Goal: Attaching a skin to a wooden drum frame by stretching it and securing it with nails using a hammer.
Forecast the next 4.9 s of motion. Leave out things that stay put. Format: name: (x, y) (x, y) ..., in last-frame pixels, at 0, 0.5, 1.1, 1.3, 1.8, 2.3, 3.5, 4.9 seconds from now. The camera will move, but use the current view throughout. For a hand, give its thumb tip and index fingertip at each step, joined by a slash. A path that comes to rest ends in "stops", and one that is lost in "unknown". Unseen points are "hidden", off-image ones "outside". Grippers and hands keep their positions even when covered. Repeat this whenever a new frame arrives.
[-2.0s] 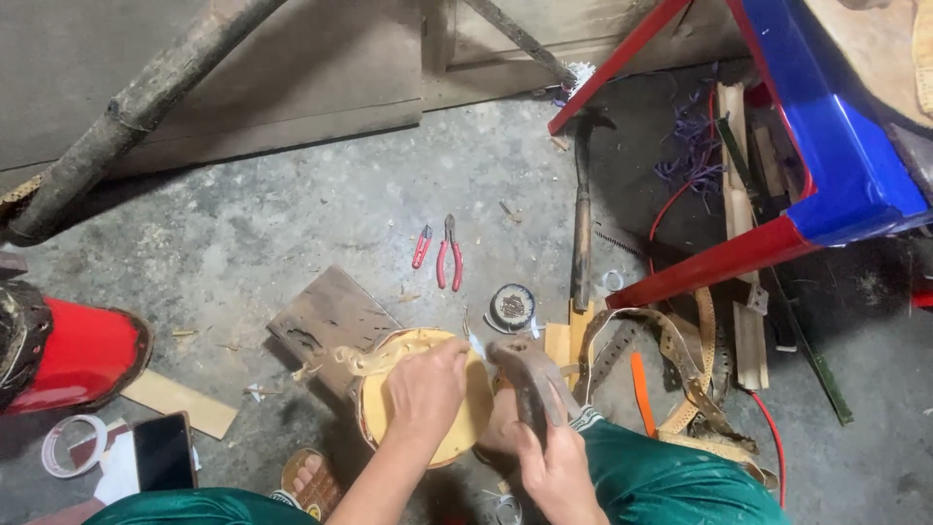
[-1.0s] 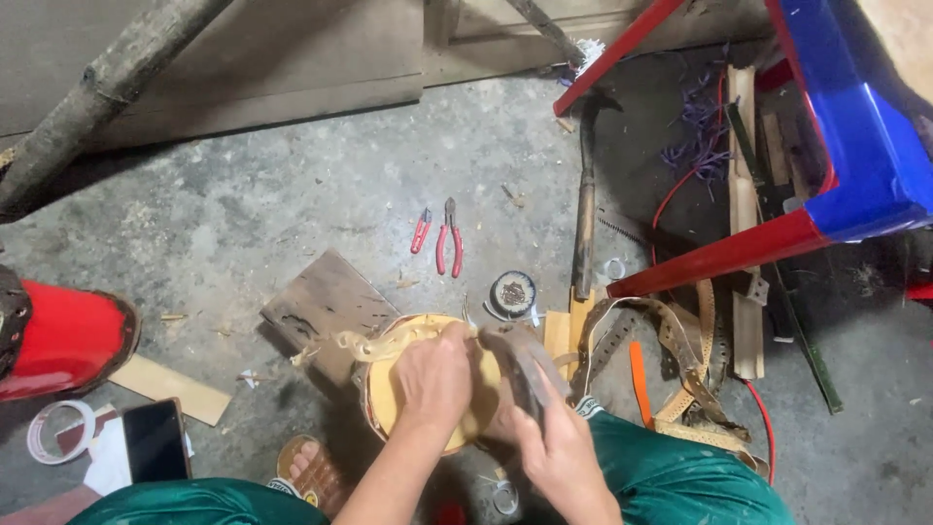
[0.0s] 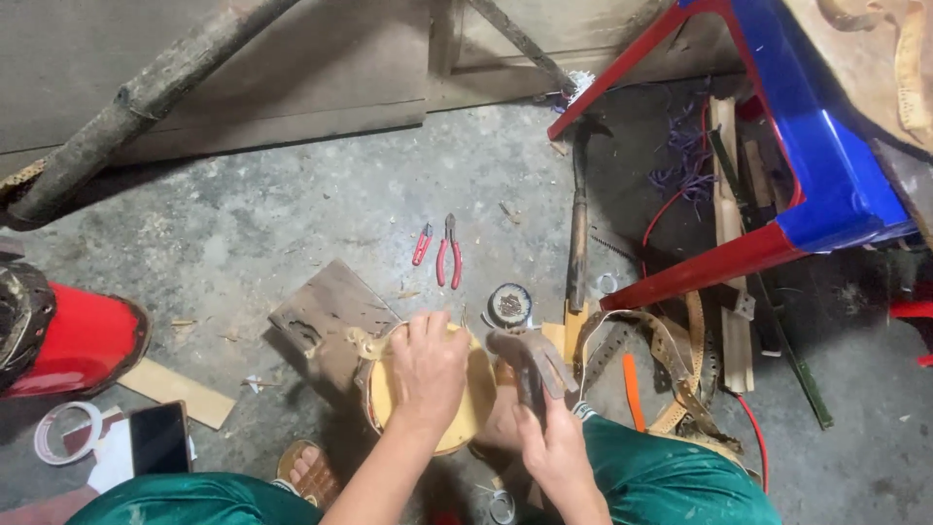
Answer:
claw hammer: (532, 381) (510, 391) (531, 391) (522, 388) (540, 395) (523, 390) (534, 384) (535, 384)
right hand: (523, 417)/(531, 374) (504, 422)/(517, 371) (517, 426)/(531, 378) (519, 418)/(528, 370) (523, 425)/(532, 374) (519, 421)/(528, 381) stops

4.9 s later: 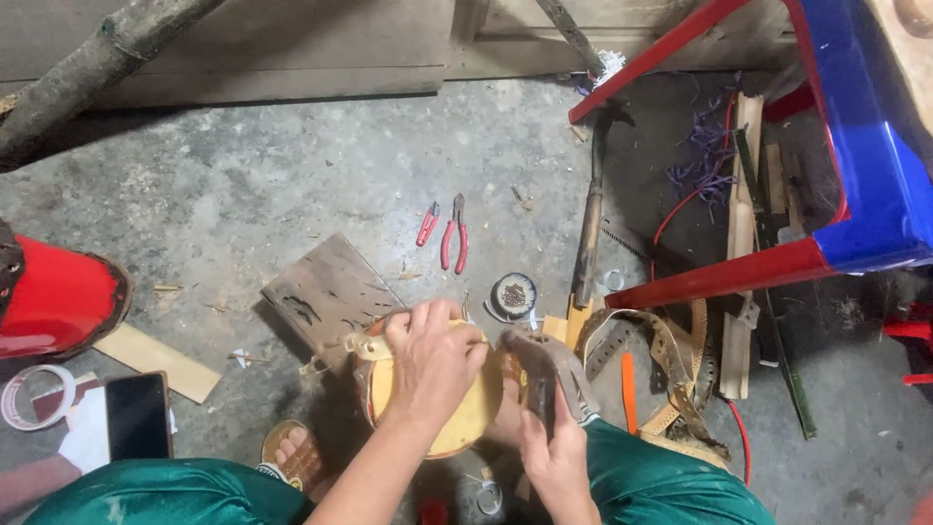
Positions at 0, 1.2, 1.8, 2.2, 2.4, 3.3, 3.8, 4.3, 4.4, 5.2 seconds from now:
claw hammer: (544, 385) (524, 376) (543, 374) (567, 383) (547, 379) (561, 387) (560, 394) (541, 382) (566, 391) (543, 377)
right hand: (527, 417)/(544, 375) (515, 408)/(528, 359) (532, 412)/(542, 374) (553, 426)/(579, 368) (542, 422)/(566, 370) (541, 426)/(552, 384) (536, 431)/(545, 400) (530, 421)/(546, 379) (544, 435)/(558, 399) (526, 414)/(545, 373)

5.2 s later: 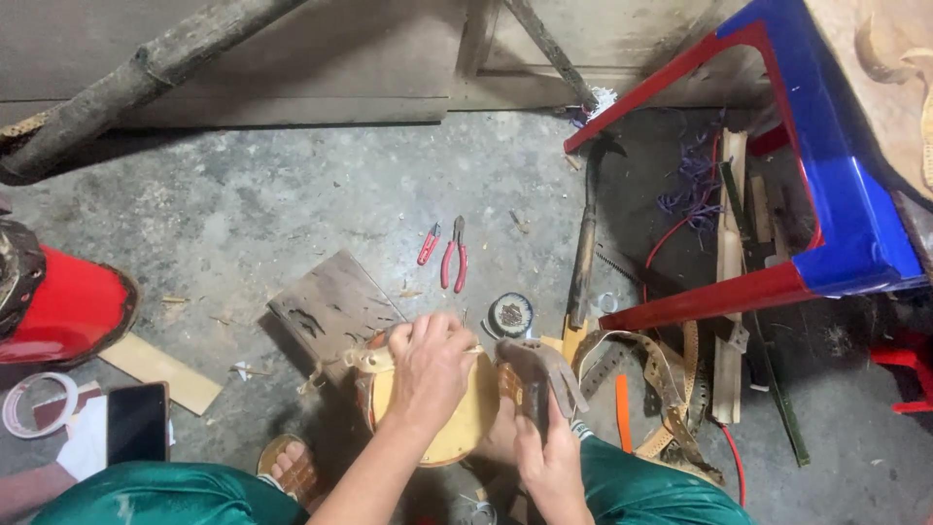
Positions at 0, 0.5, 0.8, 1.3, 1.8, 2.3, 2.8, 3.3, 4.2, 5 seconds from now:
claw hammer: (539, 389) (555, 386) (556, 385) (543, 385) (535, 391) (525, 394) (521, 392) (539, 395) (540, 388) (547, 381)
left hand: (470, 356)/(473, 344) (468, 354)/(475, 325) (466, 354)/(477, 330) (473, 358)/(478, 335) (473, 352)/(477, 332) stops
right hand: (523, 426)/(542, 385) (539, 419)/(553, 379) (539, 417)/(553, 379) (532, 420)/(545, 377) (524, 425)/(540, 376) (513, 434)/(528, 387) (521, 430)/(534, 376) (526, 437)/(537, 398) (539, 434)/(567, 380) (539, 425)/(557, 372)

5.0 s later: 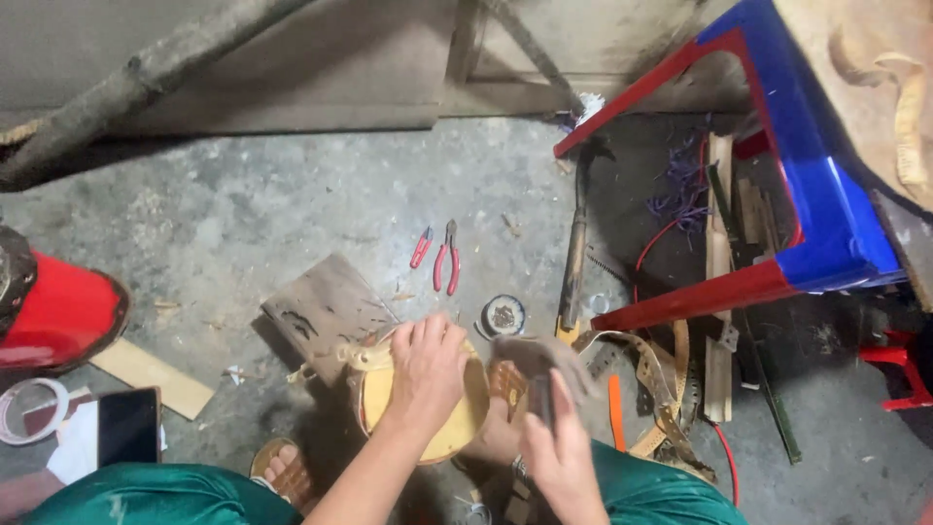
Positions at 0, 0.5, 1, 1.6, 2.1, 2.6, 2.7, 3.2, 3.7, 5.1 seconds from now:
claw hammer: (541, 388) (541, 402) (535, 399) (524, 405) (539, 419) (519, 406) (526, 405) (519, 408) (541, 411) (524, 392)
small wooden drum with yellow skin: (421, 395) (423, 407) (422, 407) (421, 418) (424, 411) (426, 411) (422, 410) (423, 414) (423, 401) (419, 406)
right hand: (534, 432)/(551, 379) (534, 441)/(560, 390) (526, 444)/(544, 394) (519, 444)/(534, 396) (522, 459)/(531, 412) (509, 447)/(522, 409) (513, 447)/(527, 408) (508, 446)/(516, 406) (524, 457)/(537, 417) (522, 431)/(533, 380)

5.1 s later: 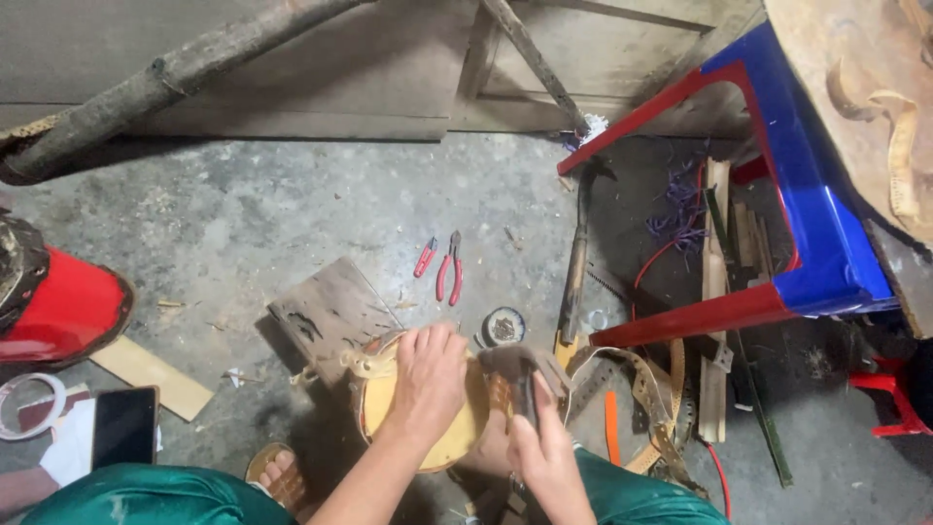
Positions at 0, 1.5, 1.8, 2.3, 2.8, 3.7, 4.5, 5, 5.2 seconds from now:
claw hammer: (525, 391) (557, 412) (545, 404) (517, 401) (535, 404) (543, 431) (508, 404) (539, 406) (542, 415)
right hand: (523, 429)/(533, 380) (534, 442)/(562, 386) (527, 446)/(553, 393) (517, 447)/(544, 400) (525, 445)/(548, 395) (514, 462)/(522, 407) (506, 450)/(520, 412) (516, 448)/(549, 411) (524, 453)/(557, 410)

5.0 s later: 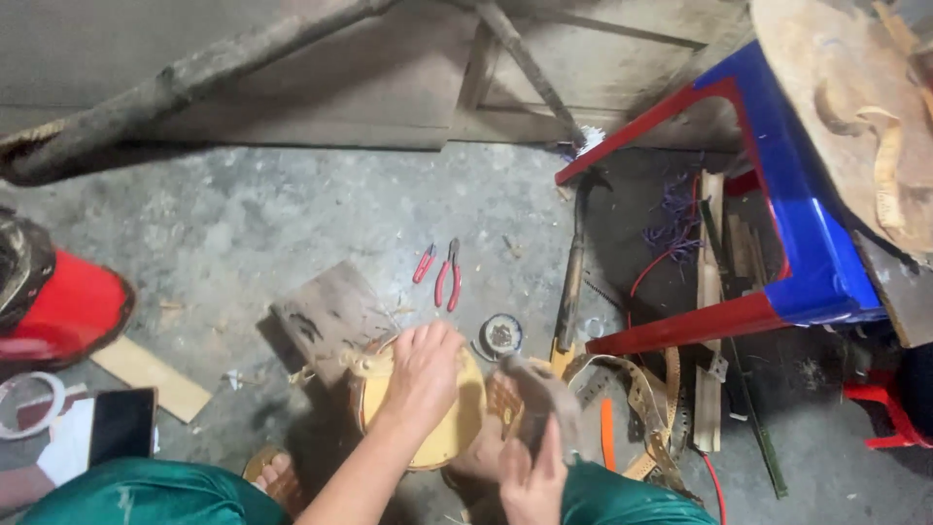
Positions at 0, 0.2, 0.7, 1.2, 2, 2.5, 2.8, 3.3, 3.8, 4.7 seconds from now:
claw hammer: (538, 414) (541, 423) (528, 422) (512, 410) (549, 407) (524, 407) (558, 417) (534, 406) (532, 410) (508, 417)
small wooden drum with yellow skin: (418, 404) (421, 412) (422, 408) (424, 408) (423, 398) (423, 403) (421, 407) (422, 405) (444, 424) (442, 413)
left hand: (449, 369)/(464, 348) (461, 372)/(464, 350) (462, 368)/(466, 351) (453, 362)/(465, 348) (455, 354)/(466, 348) (454, 362)/(465, 350) (455, 369)/(464, 350) (463, 382)/(464, 347) stops
right hand: (515, 456)/(547, 419) (523, 461)/(556, 418) (507, 465)/(519, 421) (503, 444)/(520, 398) (532, 452)/(545, 416) (521, 454)/(528, 433) (541, 456)/(560, 408) (525, 438)/(542, 396) (525, 409)/(535, 375) (499, 415)/(513, 383)

